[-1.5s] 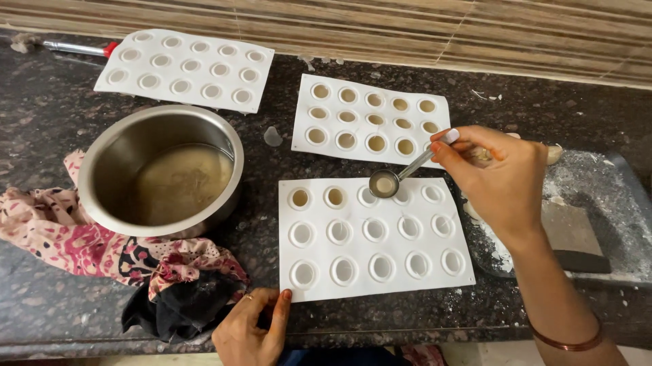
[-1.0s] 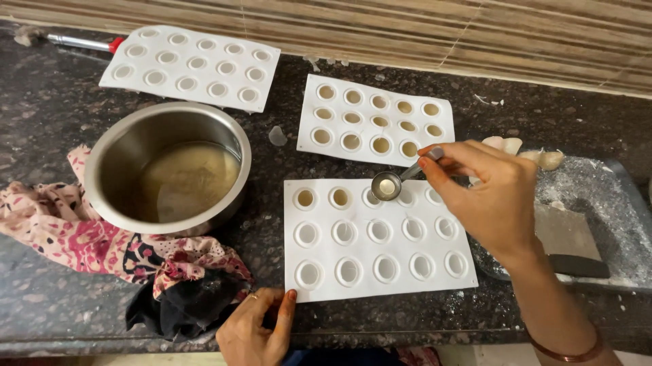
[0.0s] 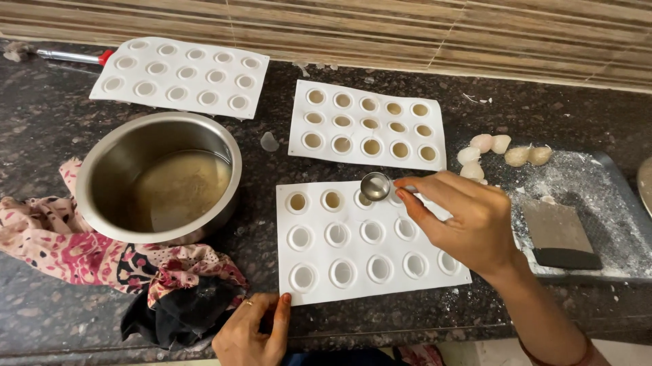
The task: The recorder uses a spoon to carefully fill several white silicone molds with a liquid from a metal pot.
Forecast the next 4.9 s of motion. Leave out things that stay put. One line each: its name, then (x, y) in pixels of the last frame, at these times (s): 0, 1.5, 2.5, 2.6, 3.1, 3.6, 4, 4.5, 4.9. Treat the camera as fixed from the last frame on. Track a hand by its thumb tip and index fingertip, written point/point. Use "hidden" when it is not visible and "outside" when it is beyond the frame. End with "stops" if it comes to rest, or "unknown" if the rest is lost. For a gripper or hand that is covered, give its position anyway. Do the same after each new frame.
small long-handled steel spoon: (392, 187) (376, 148) (197, 175) (191, 176) (197, 158) (213, 140) (254, 134) (362, 146) (415, 171)
left hand: (284, 296)/(279, 300) (283, 301)/(276, 307) (294, 306)/(279, 313) (294, 306)/(279, 314) (295, 307)/(281, 314) (297, 308)/(286, 315) (298, 307)/(288, 314) (297, 306)/(287, 315) (290, 307)/(287, 311)
right hand: (405, 194)/(403, 187) (437, 140)/(437, 130) (215, 176)/(203, 164) (210, 168)/(200, 157) (213, 118)/(212, 115) (230, 88)/(228, 81) (272, 82)/(272, 79) (398, 109)/(395, 101) (452, 142)/(450, 131)

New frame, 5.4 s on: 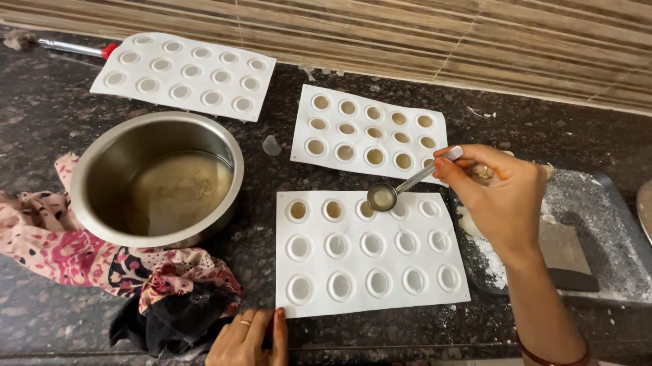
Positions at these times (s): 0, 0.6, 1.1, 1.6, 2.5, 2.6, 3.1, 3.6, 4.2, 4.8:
small long-handled steel spoon: (409, 183) (395, 189) (387, 193) (384, 203) (362, 143) (323, 129) (191, 155) (204, 179) (228, 144) (415, 149)
left hand: (275, 308)/(271, 312) (274, 308)/(268, 312) (274, 308)/(268, 312) (274, 308)/(267, 315) (276, 309)/(269, 319) (278, 309)/(270, 323) (285, 312)/(273, 327) (283, 313)/(272, 326) (285, 311)/(275, 325) (270, 308)/(261, 321)
right hand: (443, 163)/(443, 150) (419, 184)/(421, 169) (407, 197)/(407, 185) (398, 213)/(397, 201) (428, 102)/(425, 93) (388, 86)/(385, 77) (219, 147)/(215, 136) (223, 151)/(219, 144) (248, 87)/(247, 83) (465, 110)/(465, 102)

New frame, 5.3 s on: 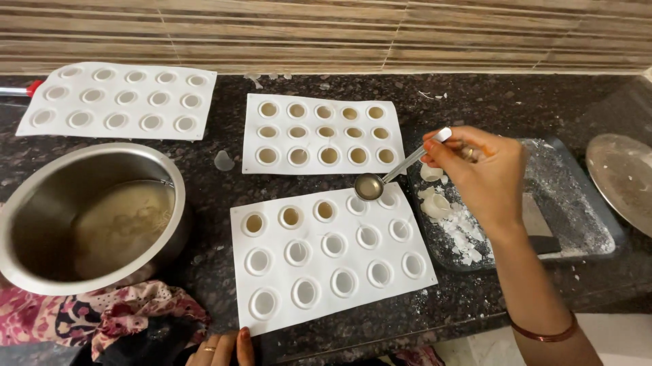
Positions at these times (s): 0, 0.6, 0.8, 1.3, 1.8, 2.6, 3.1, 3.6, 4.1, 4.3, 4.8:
small long-handled steel spoon: (397, 170) (384, 180) (381, 182) (377, 192) (376, 208) (371, 138) (91, 189) (113, 202) (130, 186) (146, 178) (191, 176)
left hand: (239, 326)/(234, 337) (236, 329)/(232, 337) (237, 331)/(233, 340) (240, 334)/(236, 341) (239, 334)/(236, 340) (253, 339)/(245, 358) (264, 334)/(251, 352) stops
right hand: (431, 143)/(429, 136) (412, 174)/(414, 159) (410, 181)/(412, 168) (405, 201)/(406, 187) (399, 241)/(399, 233) (431, 125)/(429, 123) (130, 178)/(115, 168) (137, 196)/(125, 188) (147, 131)/(143, 127) (162, 119)/(160, 115) (204, 116)/(207, 112)

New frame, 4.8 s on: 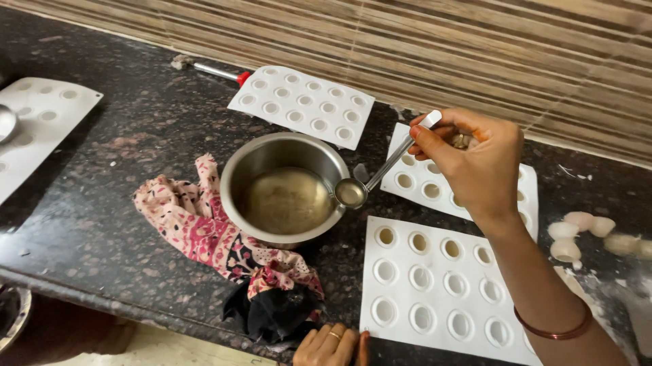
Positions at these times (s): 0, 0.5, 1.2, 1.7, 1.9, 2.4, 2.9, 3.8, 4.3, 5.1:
small long-handled steel spoon: (382, 171) (510, 194) (534, 229) (532, 230) (532, 230) (529, 232) (530, 238) (543, 230) (535, 237) (524, 239)
left hand: (362, 328)/(351, 337) (352, 328)/(342, 333) (334, 324)/(327, 323) (332, 324)/(325, 324) (333, 323)/(326, 326) (333, 324)/(328, 324) (334, 326)/(330, 324) (334, 327)/(329, 326) (337, 324)/(331, 326) (342, 323)/(335, 325)
right hand: (415, 129)/(415, 127) (569, 161)/(569, 153) (579, 218)/(581, 207) (572, 228)/(578, 214) (567, 234)/(573, 220) (564, 240)/(567, 229) (561, 254)/(566, 239) (600, 243)/(607, 230) (572, 255)/(580, 241) (571, 267)/(578, 257)

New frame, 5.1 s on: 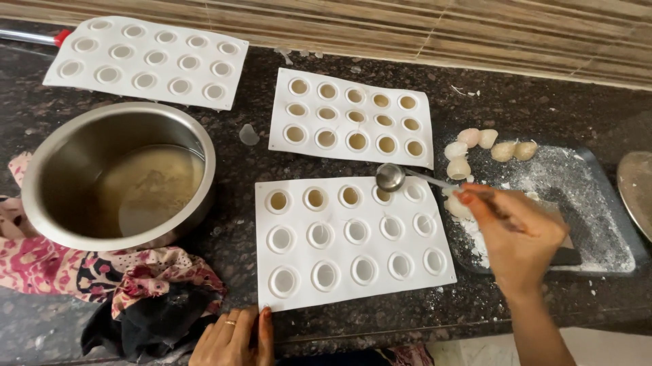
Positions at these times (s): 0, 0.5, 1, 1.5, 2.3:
small long-handled steel spoon: (424, 178) (352, 134) (156, 145) (158, 164) (199, 151)
left hand: (263, 306)/(256, 310) (277, 312)/(267, 320) (277, 310)/(263, 325) (280, 309)/(266, 318) (283, 308)/(272, 315)
right hand: (466, 196)/(471, 186) (431, 110)/(428, 97) (194, 126)/(191, 119) (188, 155)/(179, 144) (226, 95)/(222, 89)

